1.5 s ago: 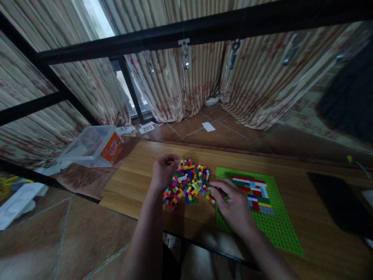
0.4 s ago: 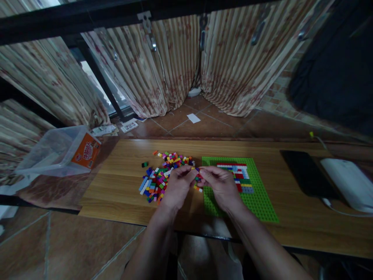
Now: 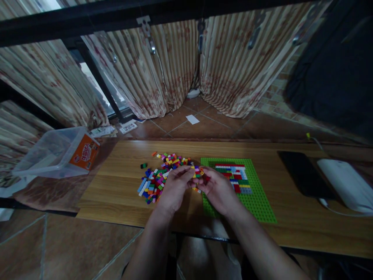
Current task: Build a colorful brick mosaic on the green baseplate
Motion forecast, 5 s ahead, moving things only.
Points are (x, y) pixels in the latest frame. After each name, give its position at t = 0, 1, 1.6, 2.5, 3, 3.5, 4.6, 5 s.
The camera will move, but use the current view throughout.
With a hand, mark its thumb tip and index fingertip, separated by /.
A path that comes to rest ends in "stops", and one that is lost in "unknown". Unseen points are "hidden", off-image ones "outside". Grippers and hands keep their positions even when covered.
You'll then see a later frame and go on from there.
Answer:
small yellow brick: (197, 170) (196, 174) (192, 171) (187, 168) (241, 167) (239, 169) (239, 168) (241, 172)
left hand: (199, 170)/(197, 171) (198, 169)/(196, 171) (191, 168)/(188, 169) (188, 170)/(187, 168) (206, 172)/(207, 170) (207, 173)/(209, 173) stops
right hand: (203, 169)/(201, 170) (202, 167)/(202, 170) (196, 168)/(196, 173) (192, 171)/(189, 166) (245, 169)/(242, 168) (241, 170)/(242, 169) (241, 169)/(242, 168) (250, 159)/(249, 164)

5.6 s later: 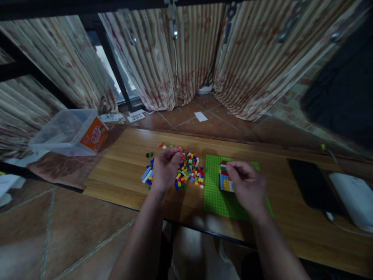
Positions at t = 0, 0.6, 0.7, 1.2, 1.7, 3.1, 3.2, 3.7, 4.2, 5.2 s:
long light blue brick: (146, 173) (146, 173) (146, 173) (149, 174) hidden (181, 175) (184, 174) (202, 172) (248, 174) (245, 169)
left hand: (183, 152)/(182, 152) (146, 156)/(147, 155) (142, 164)/(142, 165) (145, 183)/(148, 181) (147, 178)/(148, 177) (178, 175)/(185, 173) (180, 175)/(187, 172) (190, 171)/(193, 172) (195, 171)/(198, 172) (194, 170)/(197, 170)
right hand: (230, 166)/(227, 167) (199, 182)/(197, 180) (197, 182)/(195, 179) (196, 180)/(193, 179) (196, 182)/(193, 181) (194, 174)/(190, 171) (192, 175)/(189, 171) (210, 175)/(205, 175) (257, 176)/(253, 176) (248, 169)/(249, 170)

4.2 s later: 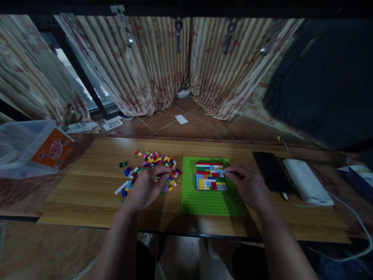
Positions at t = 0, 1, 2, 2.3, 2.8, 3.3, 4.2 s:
left hand: (170, 176)/(173, 176) (169, 174)/(173, 175) (163, 173)/(167, 172) (148, 167)/(151, 167) (126, 173)/(131, 168) (129, 179)/(134, 174) (128, 179)/(137, 168)
right hand: (227, 173)/(225, 172) (219, 166)/(221, 167) (217, 165)/(220, 167) (239, 155)/(235, 161) (222, 160)/(220, 165) (203, 167)/(203, 168) (200, 168)/(201, 169)

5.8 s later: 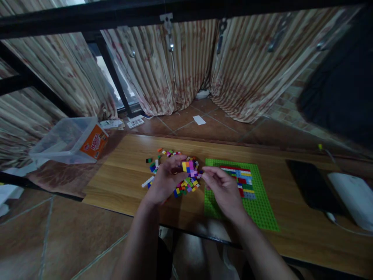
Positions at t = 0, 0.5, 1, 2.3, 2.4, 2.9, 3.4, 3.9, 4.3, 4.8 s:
pink, purple and blue brick stack: (191, 167) (197, 170) (197, 171) (203, 179) (203, 178) (193, 170) (183, 166) (189, 168) stops
narrow yellow brick: (184, 166) (192, 171) (191, 171) (199, 170) (199, 169) (194, 167) (190, 165) (187, 163) (189, 166) (189, 166)
left hand: (193, 175)/(188, 159) (208, 177)/(204, 174) (207, 179)/(204, 174) (206, 171)/(205, 173) (204, 169)/(202, 171) (188, 161)/(185, 165) (181, 161)/(178, 157) (192, 166)/(192, 160) (193, 169)/(190, 160) (192, 168)/(192, 167)
right hand: (203, 175)/(202, 171) (206, 171)/(204, 177) (207, 172)/(206, 179) (209, 166)/(205, 173) (209, 166)/(204, 174) (197, 158)/(193, 167) (187, 165)/(184, 162) (191, 163)/(188, 160) (191, 165)/(191, 160) (190, 166)/(190, 163)

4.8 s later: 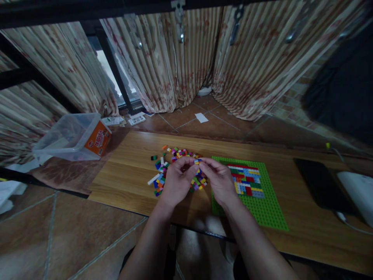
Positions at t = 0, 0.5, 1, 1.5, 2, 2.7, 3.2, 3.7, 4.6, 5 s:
pink, purple and blue brick stack: (196, 167) (196, 168) (196, 168) (196, 168) (191, 169) (191, 170) (181, 168) (183, 167) (201, 175) (204, 173)
left hand: (201, 166)/(200, 164) (200, 166)/(201, 165) (200, 166)/(200, 166) (200, 165)/(199, 163) (191, 160)/(194, 160) (202, 169)/(201, 176) (185, 170)/(187, 172) (183, 161)/(187, 161) (205, 167)/(204, 176) (206, 169)/(203, 176)
right hand: (199, 164)/(198, 160) (200, 164)/(199, 162) (200, 165)/(198, 162) (201, 162)/(198, 162) (201, 162)/(202, 159) (201, 164)/(201, 166) (197, 166)/(195, 168) (199, 164)/(195, 166) (203, 161)/(201, 170) (204, 160)/(202, 170)

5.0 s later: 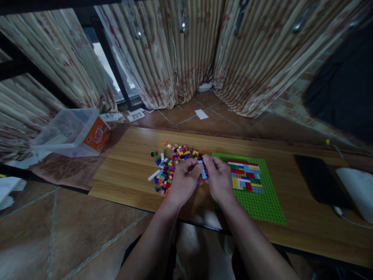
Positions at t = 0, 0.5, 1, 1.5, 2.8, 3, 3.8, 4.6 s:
short light blue brick: (202, 169) (176, 163) (189, 165) (207, 167) (247, 172) stops
left hand: (207, 165)/(203, 172) (177, 155)/(174, 153) (187, 162)/(184, 161) (210, 168)/(206, 165) (228, 180)/(232, 179) (228, 183)/(233, 184) (225, 183)/(230, 184) (223, 184)/(228, 186)
right hand: (205, 156)/(202, 166) (200, 160)/(203, 166) (203, 158)/(198, 163) (212, 170)/(208, 170) (246, 178)/(247, 177) (246, 180)/(247, 176) (250, 173)/(248, 175) (248, 173)/(247, 180)

